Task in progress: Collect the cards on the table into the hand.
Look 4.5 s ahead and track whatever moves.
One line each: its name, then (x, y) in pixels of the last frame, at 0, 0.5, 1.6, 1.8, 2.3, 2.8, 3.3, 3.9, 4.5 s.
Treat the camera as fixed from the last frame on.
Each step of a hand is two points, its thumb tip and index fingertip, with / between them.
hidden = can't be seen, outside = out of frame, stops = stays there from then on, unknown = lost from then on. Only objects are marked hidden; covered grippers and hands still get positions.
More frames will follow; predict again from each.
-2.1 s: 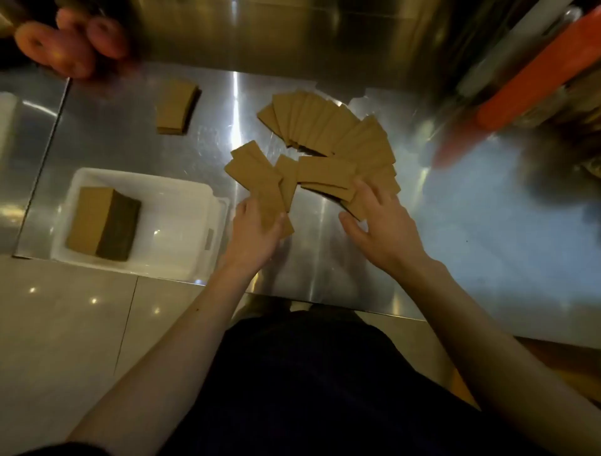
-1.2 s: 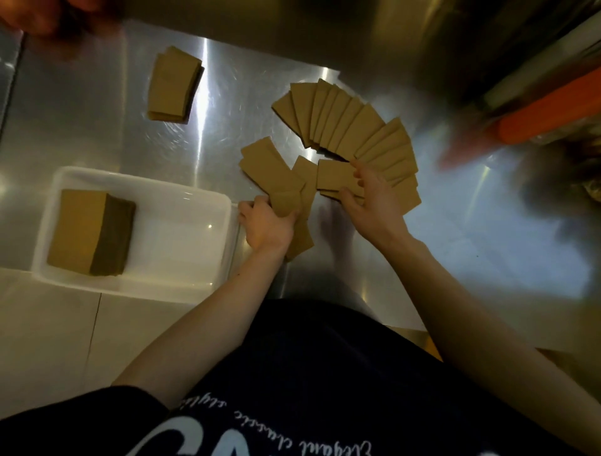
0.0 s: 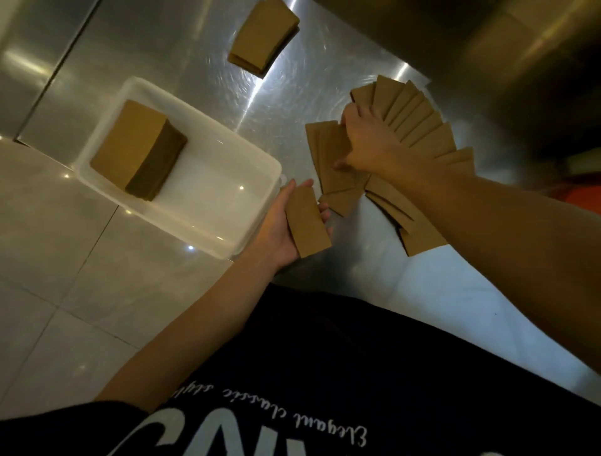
stack of brown cards: (307, 220) (309, 219) (299, 231) (297, 229) (299, 231) (298, 232) (302, 231) (308, 224) (313, 220)
brown card: (336, 160) (342, 191) hidden hidden hidden hidden hidden hidden hidden
small bunch of brown cards: (316, 146) (316, 146) (333, 154) (346, 153) (351, 191) (370, 168) (417, 138) (392, 212) (415, 203)
left hand: (299, 181)/(317, 185) (309, 173)/(331, 184) (309, 198)/(318, 200) (305, 195)/(311, 196) (308, 196)/(314, 196) (309, 199)/(316, 197) (317, 198)/(322, 196) (325, 193)/(330, 190) (338, 188)/(341, 191)
right hand: (336, 164)/(347, 121) (360, 167)/(359, 159) (328, 145)/(336, 114) (346, 151)/(357, 124) (345, 185)/(360, 160) (371, 156)/(381, 145) (435, 138)/(444, 130) (404, 208)/(427, 204) (431, 203)/(447, 193)

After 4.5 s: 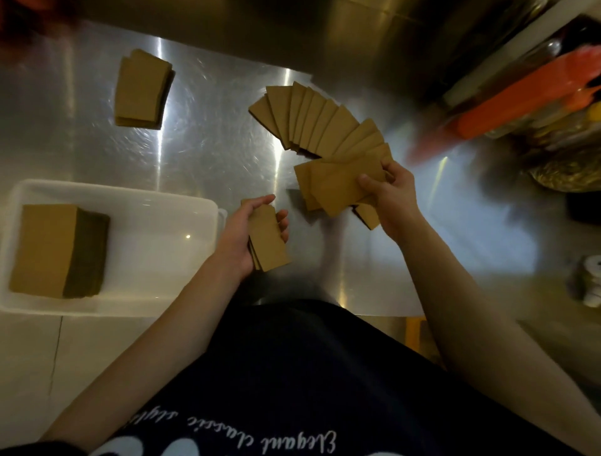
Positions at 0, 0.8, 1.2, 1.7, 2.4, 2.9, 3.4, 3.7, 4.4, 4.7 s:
stack of brown cards: (267, 237) (314, 257) (313, 257) (304, 246) (291, 261) (281, 256) (291, 257) stops
small bunch of brown cards: (346, 183) (347, 216) (328, 229) hidden hidden hidden hidden hidden hidden hidden
small bunch of brown cards: hidden hidden hidden (353, 203) (337, 198) (341, 197) (385, 215) (389, 216) (384, 210) (384, 217)
left hand: (275, 200)/(280, 200) (318, 196)/(344, 211) (320, 203)/(344, 214) (320, 222)/(329, 222) (271, 205)/(290, 223) (268, 210)/(288, 214) (287, 215)/(296, 217) (288, 220)/(295, 220) stops
right hand: (358, 177)/(367, 163) (345, 200)/(340, 169) (327, 213)/(327, 179) (380, 208)/(389, 185) (335, 192)/(362, 180) (351, 184)/(365, 173) (382, 208)/(402, 190) (387, 209)/(409, 200) (383, 203)/(405, 193) (384, 210)/(403, 199)

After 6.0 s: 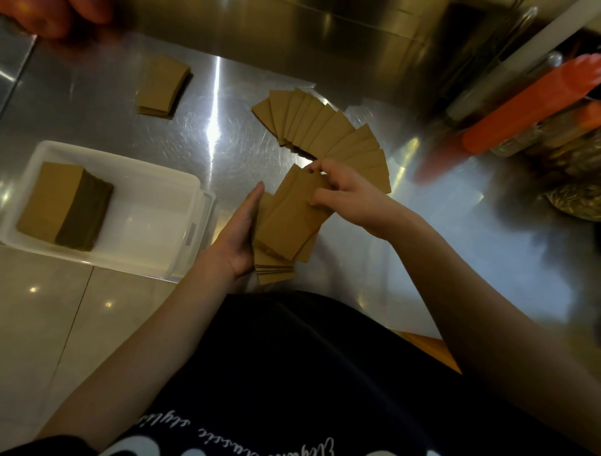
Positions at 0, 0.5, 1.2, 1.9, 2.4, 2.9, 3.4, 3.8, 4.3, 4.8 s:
stack of brown cards: (270, 254) (272, 247) (273, 215) (265, 226) (266, 226) (271, 222) (272, 222) (269, 222) (272, 222) (280, 223)
small bunch of brown cards: (294, 214) (278, 222) hidden hidden hidden hidden hidden hidden hidden hidden
small bunch of brown cards: (371, 177) (371, 177) (371, 177) (371, 177) (360, 178) (363, 169) (360, 170) (355, 159) (354, 167) (347, 163)
left hand: (268, 186)/(300, 205) (273, 190)/(301, 204) (256, 177)/(267, 194) (242, 181)/(264, 186) (251, 179)/(269, 181) (260, 176)/(279, 177) (262, 179)/(279, 178) (261, 178)/(277, 177) (261, 177)/(279, 177) (267, 173)/(293, 182)
right hand: (308, 193)/(303, 174) (285, 200)/(279, 170) (284, 207)/(292, 210) (343, 184)/(348, 186) (355, 182)/(394, 175) (356, 176)/(391, 163) (355, 180)/(386, 167) (351, 166)/(377, 151) (362, 177)/(378, 166) (356, 168)/(353, 166)

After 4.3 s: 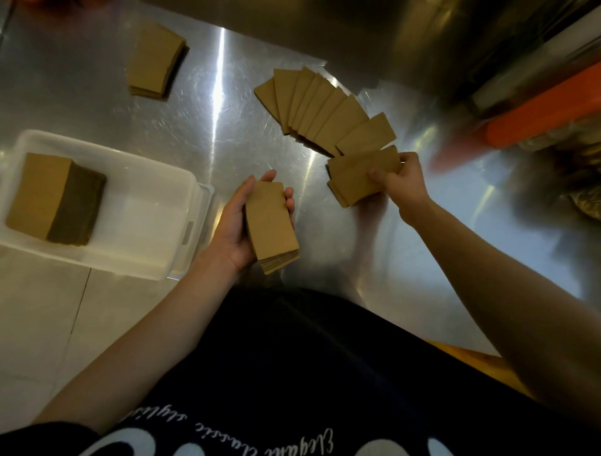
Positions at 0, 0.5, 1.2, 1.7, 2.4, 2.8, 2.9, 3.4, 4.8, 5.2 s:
stack of brown cards: (271, 226) (280, 226) (279, 241) (277, 223) (248, 225) (250, 225) (253, 225) (250, 227) (265, 224) (271, 227)
small bunch of brown cards: (362, 175) (348, 197) (279, 224) hidden hidden hidden hidden hidden hidden hidden
small bunch of brown cards: (366, 134) (366, 134) (366, 134) (366, 134) (361, 141) (355, 156) (348, 154) (346, 132) (343, 157) (327, 176)
left hand: (261, 178)/(280, 176) (267, 173)/(296, 181) (269, 180)/(306, 197) (272, 179)/(296, 181) (221, 172)/(250, 185) (224, 172)/(252, 183) (228, 172)/(254, 183) (223, 175)/(250, 186) (241, 171)/(266, 183) (248, 172)/(278, 185)
right hand: (372, 173)/(390, 161) (365, 173)/(362, 170) (288, 189)/(290, 166) (309, 175)/(312, 154) (353, 142)/(391, 122) (349, 157)/(376, 129) (342, 154)/(367, 123) (343, 136)/(372, 108) (358, 144)/(364, 131) (335, 156)/(338, 133)

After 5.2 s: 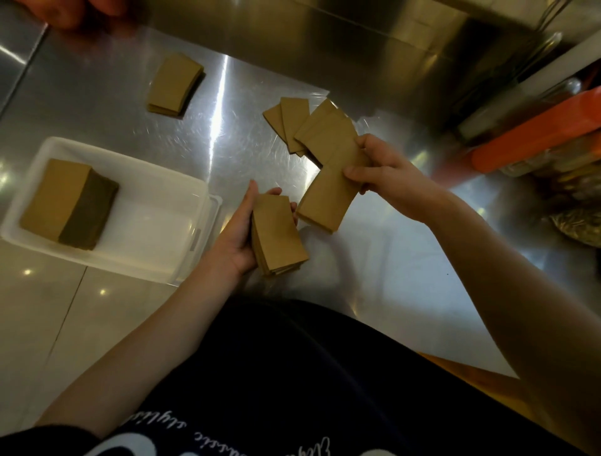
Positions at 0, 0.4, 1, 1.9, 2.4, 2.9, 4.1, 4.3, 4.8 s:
stack of brown cards: (278, 234) (278, 246) (277, 225) (265, 205) (269, 201) (270, 202) (265, 202) (267, 205) (259, 203)
small bunch of brown cards: (332, 188) (286, 217) (277, 214) hidden hidden hidden hidden hidden hidden
small bunch of brown cards: (312, 127) (312, 127) (312, 127) (327, 136) (328, 135) (333, 138) (325, 143) (301, 126) (293, 124)
left hand: (260, 182)/(286, 196) (262, 182)/(300, 200) (263, 191)/(285, 184) (254, 179)/(264, 169) (258, 175)/(267, 167) (260, 175)/(270, 166) (253, 176)/(265, 168) (259, 185)/(266, 169) (249, 180)/(258, 167)
right hand: (340, 170)/(342, 150) (282, 198)/(277, 167) (274, 188)/(285, 152) (327, 146)/(362, 124) (324, 138)/(363, 110) (328, 145)/(363, 131) (334, 141)/(339, 119) (309, 125)/(310, 95) (297, 127)/(298, 92)

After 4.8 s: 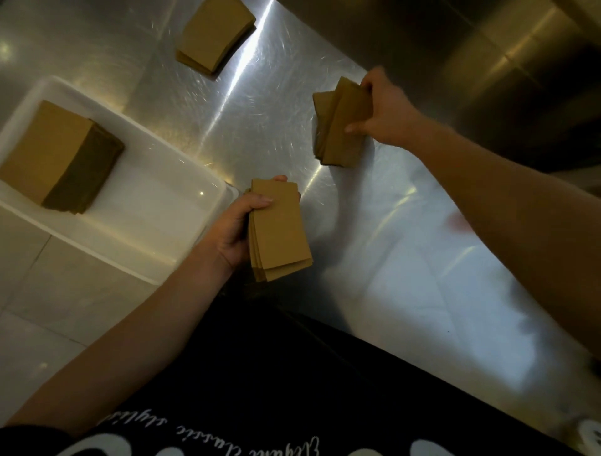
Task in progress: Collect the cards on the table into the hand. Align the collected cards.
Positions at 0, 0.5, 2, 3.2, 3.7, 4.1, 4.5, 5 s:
stack of brown cards: (280, 228) (281, 228) (307, 261) (264, 232) (224, 183) (244, 169) (216, 153) (185, 48)
small bunch of brown cards: (342, 123) (335, 140) (316, 266) hidden hidden hidden hidden hidden
left hand: (277, 205)/(290, 181) (278, 205)/(289, 183) (300, 221)/(321, 231) (267, 178)/(281, 181) (221, 120)/(238, 134) (240, 109)/(240, 130) (217, 128)/(206, 118) (173, 8)/(193, 31)
right hand: (346, 131)/(360, 87) (335, 146)/(333, 95) (334, 253)/(336, 209) (247, 244)/(282, 215) (201, 186)/(250, 154) (219, 178)/(273, 140) (221, 158)/(251, 123) (189, 38)/(208, 33)

